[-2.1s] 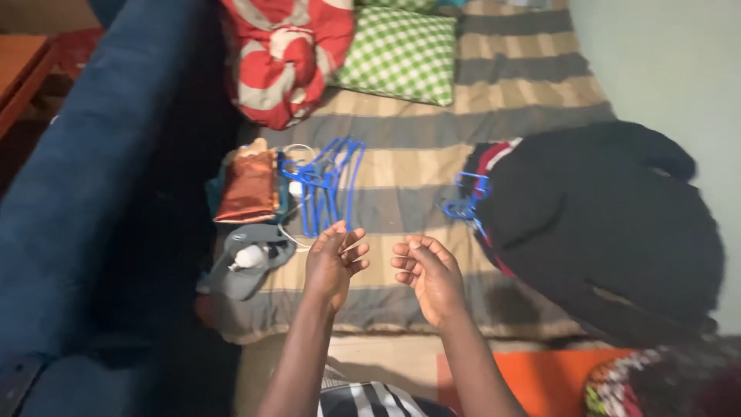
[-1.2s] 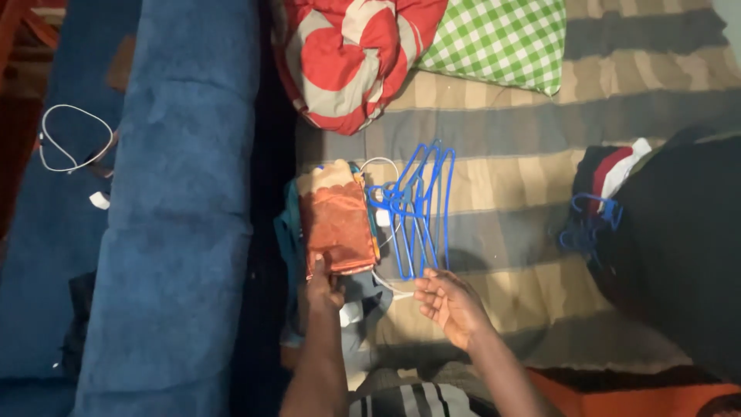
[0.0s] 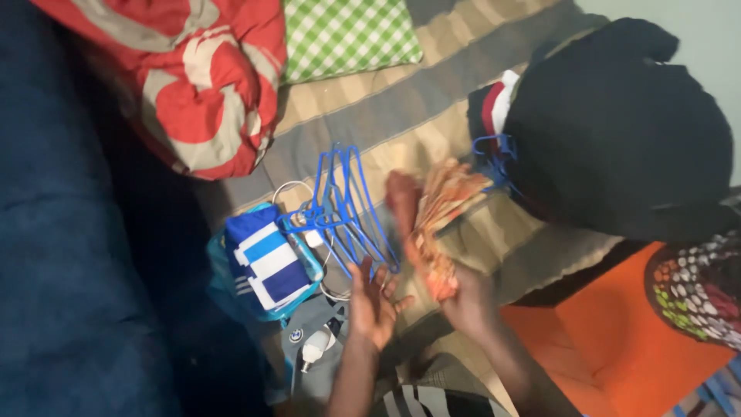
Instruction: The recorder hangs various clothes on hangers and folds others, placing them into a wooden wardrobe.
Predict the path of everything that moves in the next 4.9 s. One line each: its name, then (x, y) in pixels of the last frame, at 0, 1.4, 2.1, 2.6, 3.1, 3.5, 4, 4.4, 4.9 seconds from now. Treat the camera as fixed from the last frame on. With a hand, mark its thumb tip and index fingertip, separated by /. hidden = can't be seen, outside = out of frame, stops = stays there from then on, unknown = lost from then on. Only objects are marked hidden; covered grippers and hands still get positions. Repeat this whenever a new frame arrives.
beige and rust patterned satin cloth: (438, 220) outside outside outside outside hidden hidden hidden hidden
left hand: (351, 267)/(370, 255) outside outside unknown
right hand: (438, 283)/(432, 265) outside outside unknown

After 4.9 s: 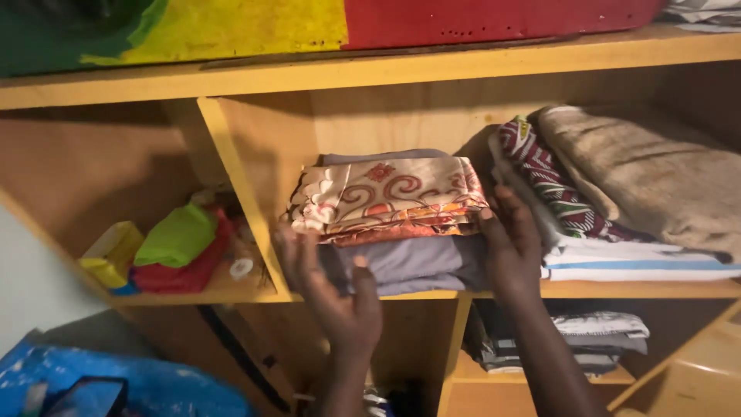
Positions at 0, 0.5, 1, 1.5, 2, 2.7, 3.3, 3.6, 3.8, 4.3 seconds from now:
beige and rust patterned satin cloth: (388, 199) (393, 188) (393, 192) (403, 203) (408, 199) hidden hidden hidden hidden hidden
left hand: (351, 252)/(302, 225) (396, 247)/(359, 216) (407, 228)/(416, 203) (430, 249)/(416, 214) (399, 336)/(349, 319) unknown
right hand: (489, 215)/(500, 189) (458, 228)/(486, 196) (491, 238)/(504, 213) (462, 287)/(501, 204) (477, 279)/(503, 210) outside unknown

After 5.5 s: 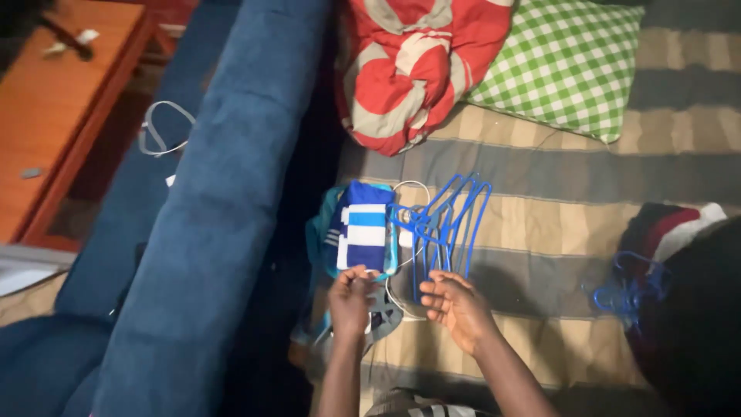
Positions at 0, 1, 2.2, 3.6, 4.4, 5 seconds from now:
white cloth with navy and blue stripes: (365, 237) (378, 242) outside outside outside hidden
left hand: (361, 276)/(363, 270) (386, 266)/(380, 257) outside outside outside unknown
right hand: (440, 280)/(432, 275) (437, 291)/(435, 291) outside unknown

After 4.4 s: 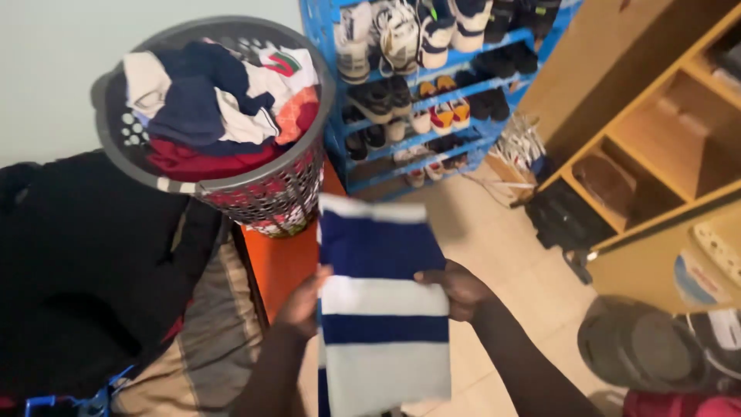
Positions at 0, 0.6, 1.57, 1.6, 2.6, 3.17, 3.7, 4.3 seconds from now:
white cloth with navy and blue stripes: (382, 301) (453, 178) (674, 137) (676, 135) outside outside outside outside
left hand: (317, 268)/(344, 267) (419, 139)/(434, 131) (638, 70)/(650, 84) (638, 72)/(648, 90) outside outside outside outside
right hand: (419, 275)/(414, 262) (512, 164)/(508, 150) outside/(738, 121) outside outside outside outside outside

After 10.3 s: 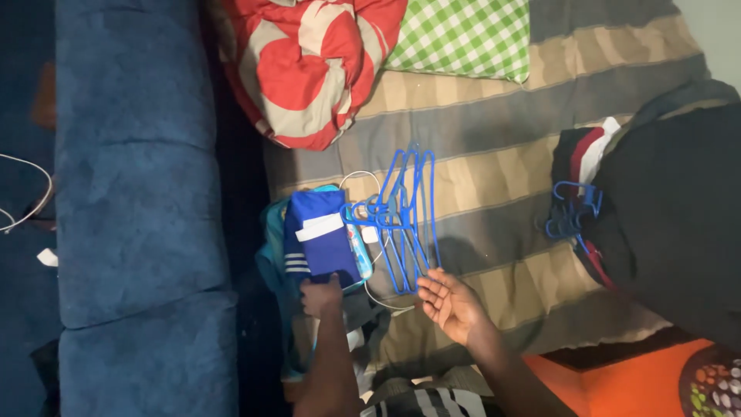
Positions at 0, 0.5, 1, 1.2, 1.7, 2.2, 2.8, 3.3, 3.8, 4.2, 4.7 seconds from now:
navy cloth with white bands: (328, 249) (333, 254) (528, 259) (636, 258) outside (730, 306) outside outside outside outside outside
left hand: (334, 274)/(304, 280) (345, 276)/(339, 272) (533, 357)/(519, 336) (539, 301)/(513, 279) outside (734, 329)/(713, 303) (733, 314)/(729, 277) outside outside outside outside
right hand: (441, 273)/(432, 274) (442, 288)/(428, 287) (568, 278)/(559, 254) (714, 278)/(714, 234) outside (740, 352)/(712, 340) outside outside outside outside outside

